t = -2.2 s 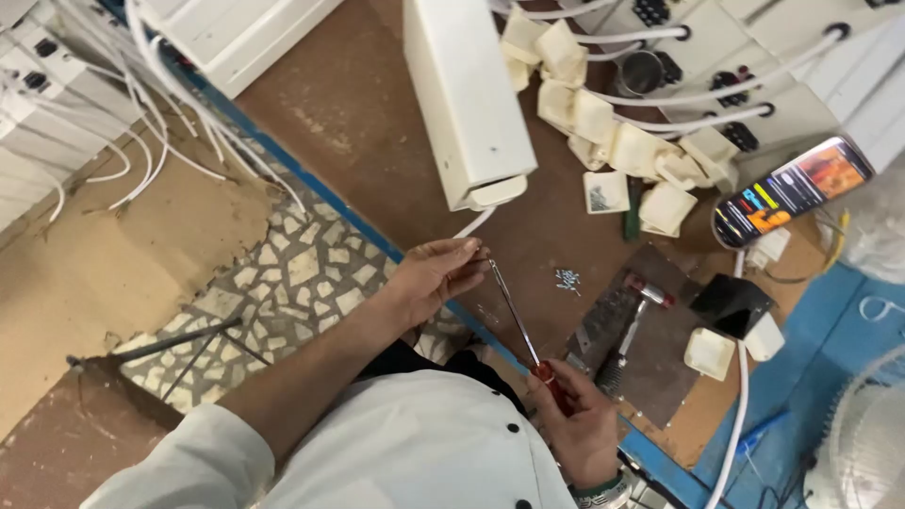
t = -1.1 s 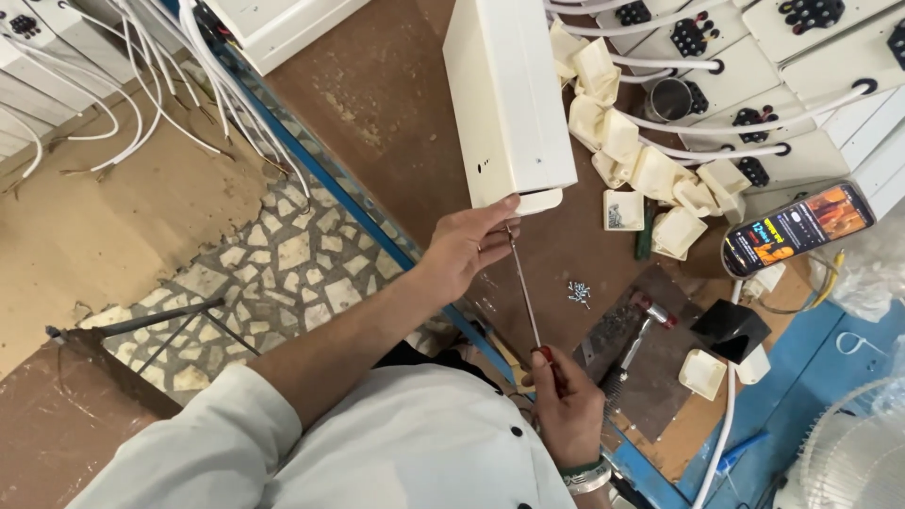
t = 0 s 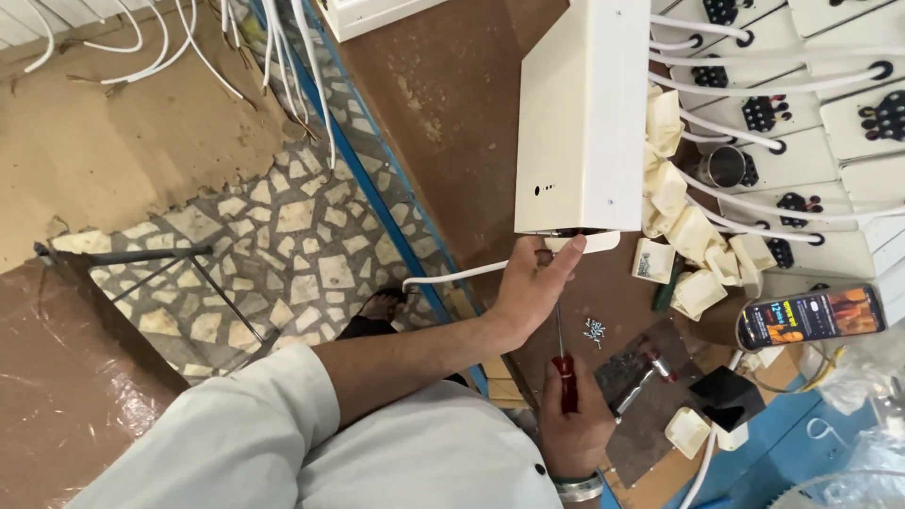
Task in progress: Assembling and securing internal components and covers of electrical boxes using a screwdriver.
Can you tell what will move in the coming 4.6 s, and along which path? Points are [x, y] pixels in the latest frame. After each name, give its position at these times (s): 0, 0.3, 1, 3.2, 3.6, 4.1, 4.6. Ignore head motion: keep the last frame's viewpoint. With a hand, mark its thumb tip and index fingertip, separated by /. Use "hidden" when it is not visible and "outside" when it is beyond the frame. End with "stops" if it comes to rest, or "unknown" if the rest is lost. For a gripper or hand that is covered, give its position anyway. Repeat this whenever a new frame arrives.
red-handled screwdriver: [563, 353] [559, 354] [563, 346] [554, 340] [535, 338] [564, 345] [568, 344]
white electrical box with cable: [583, 124] [581, 125] [617, 120] stops
left hand: [581, 241]/[564, 255] [579, 239]/[561, 242] [560, 264]/[565, 274] [558, 249]/[556, 253] [556, 245]/[554, 247] stops
right hand: [553, 367]/[571, 354] [547, 369]/[561, 353] [553, 379]/[557, 363] [551, 365]/[537, 357] [545, 358]/[517, 360] [571, 370]/[553, 367] [564, 374]/[565, 357]

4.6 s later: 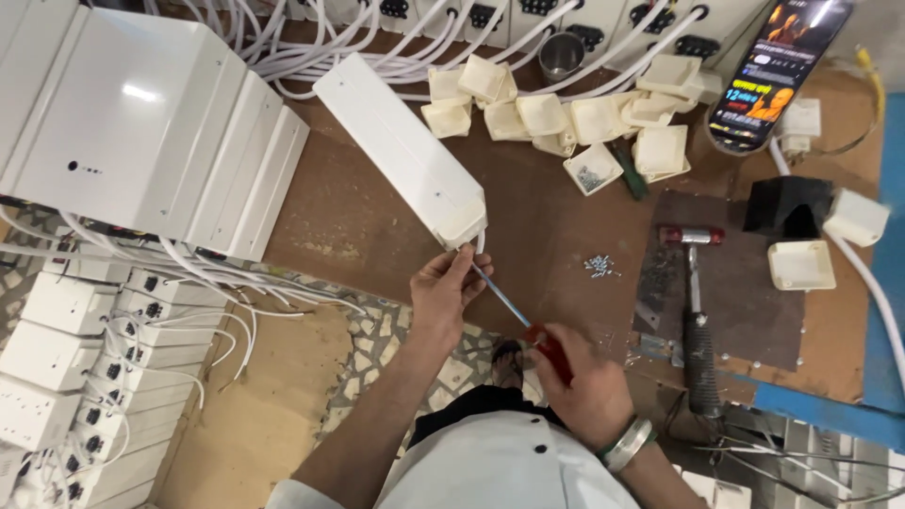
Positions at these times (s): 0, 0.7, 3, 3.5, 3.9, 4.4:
red-handled screwdriver: [526, 324] [547, 335] [568, 309] [556, 308] [550, 295] [559, 301]
white electrical box with cable: [400, 148] [400, 148] [400, 148] [400, 148] [420, 165] [432, 167]
left hand: [469, 251]/[476, 253] [484, 258]/[496, 258] [502, 236]/[511, 235] [500, 255]/[508, 261] [412, 94]/[351, 62] [404, 91]/[353, 44]
right hand: [535, 354]/[542, 332] [558, 370]/[563, 344] [590, 319]/[570, 333] [561, 337]/[563, 312] [567, 331]/[571, 297] [577, 323]/[580, 316]

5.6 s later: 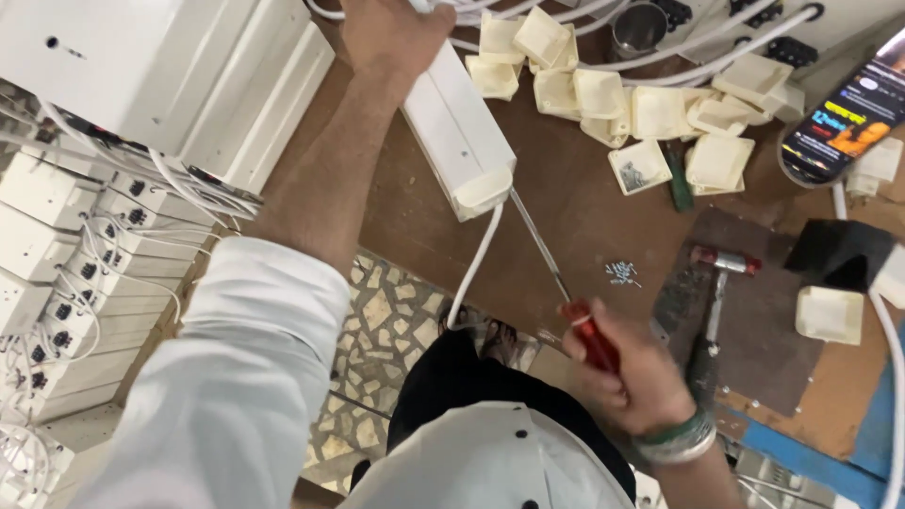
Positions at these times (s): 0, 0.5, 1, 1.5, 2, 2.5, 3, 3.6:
red-handled screwdriver: [564, 294] [575, 295] [580, 286] [564, 289] [568, 292] [574, 292] [575, 284] [533, 310]
right hand: [602, 313]/[571, 321] [590, 319]/[587, 314] [589, 318]/[602, 296] [584, 311]/[583, 306] [600, 308]/[581, 315] [601, 309]/[589, 317] [583, 316]/[592, 302] [539, 337]/[542, 330]

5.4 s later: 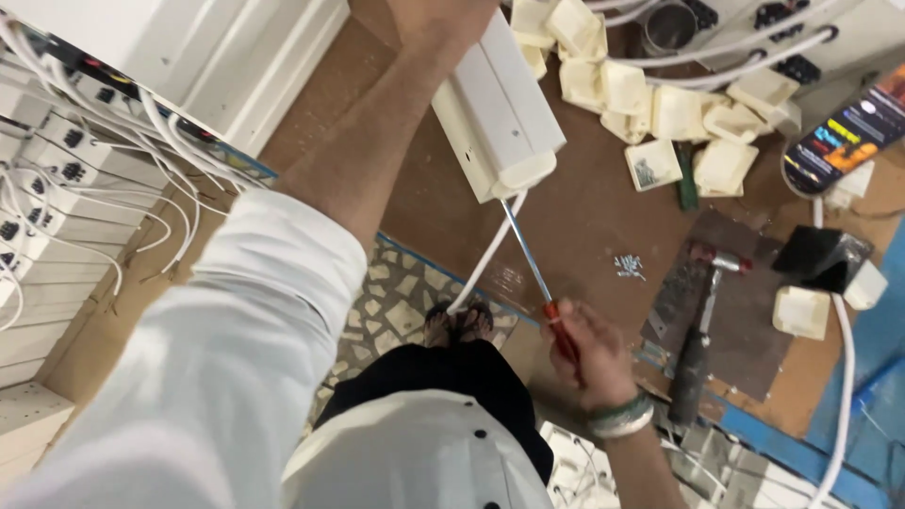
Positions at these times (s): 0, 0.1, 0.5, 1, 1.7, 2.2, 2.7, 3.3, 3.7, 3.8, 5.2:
red-handled screwdriver: [546, 297] [540, 294] [547, 296] [552, 295] [605, 295] [607, 281] [596, 281] [549, 225] stops
white electrical box with cable: hidden [485, 97] [484, 101] [487, 105] [491, 105] [490, 104] [491, 102] [483, 96] [485, 89] [488, 92] [369, 178]
right hand: [565, 307]/[549, 313] [559, 309]/[547, 309] [558, 307]/[555, 307] [551, 314]/[560, 302] [602, 324]/[613, 308] [607, 311]/[612, 293] [611, 306]/[599, 296] [542, 222]/[538, 219] [537, 181]/[519, 203] [536, 181]/[519, 205] [385, 281]/[420, 234]

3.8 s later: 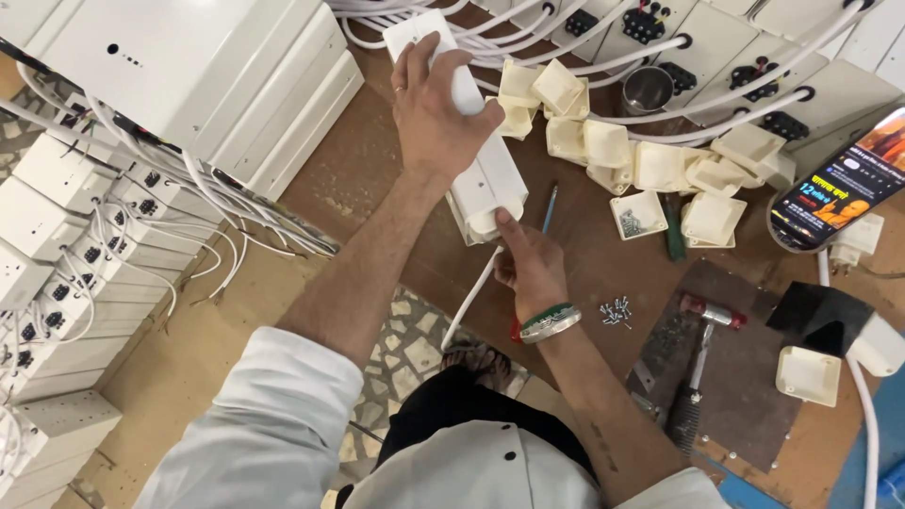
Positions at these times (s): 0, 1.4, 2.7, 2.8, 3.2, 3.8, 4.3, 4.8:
white electrical box with cable: [460, 130] [363, 206] [579, 355] [571, 386] outside [532, 505] [556, 471] [598, 483]
left hand: [491, 108]/[463, 59] [354, 214]/[318, 203] [538, 283]/[569, 251] [560, 313]/[589, 279] outside/[647, 490] [551, 472]/[538, 470] [556, 485]/[538, 447] [573, 504]/[588, 464]
right hand: [505, 213]/[495, 235] [364, 303]/[396, 260] outside/[552, 505] outside/[542, 508] outside outside outside outside

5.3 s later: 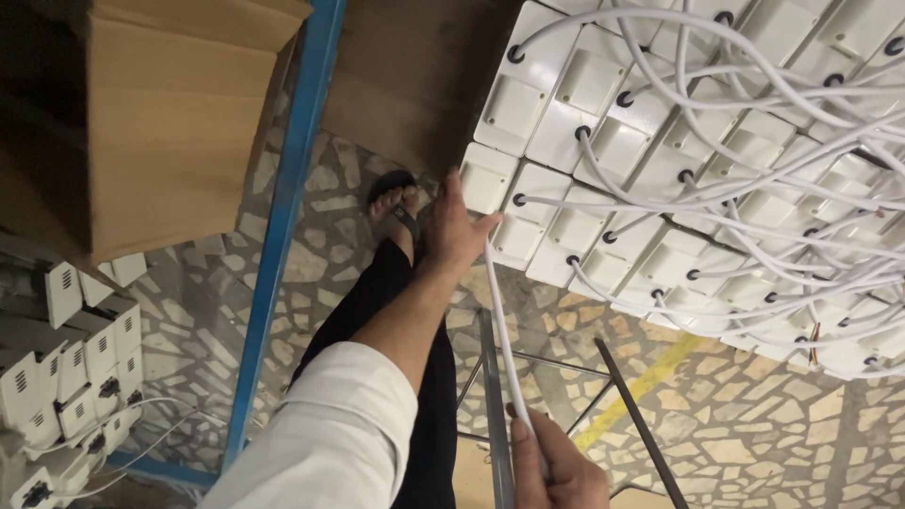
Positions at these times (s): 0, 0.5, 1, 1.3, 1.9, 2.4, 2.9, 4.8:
white electrical box with cable: [478, 191] [482, 194] [438, 295] stops
left hand: [497, 218]/[449, 169] [471, 208]/[457, 153] [300, 331]/[300, 319] [248, 382]/[252, 368] [179, 505]/[190, 487] [188, 487]/[200, 469] [199, 493]/[211, 478] outside
right hand: [520, 420]/[522, 409] [650, 404]/[664, 389] [443, 458]/[455, 431] outside/[388, 503] outside outside/[364, 508] [522, 422]/[534, 419] unknown

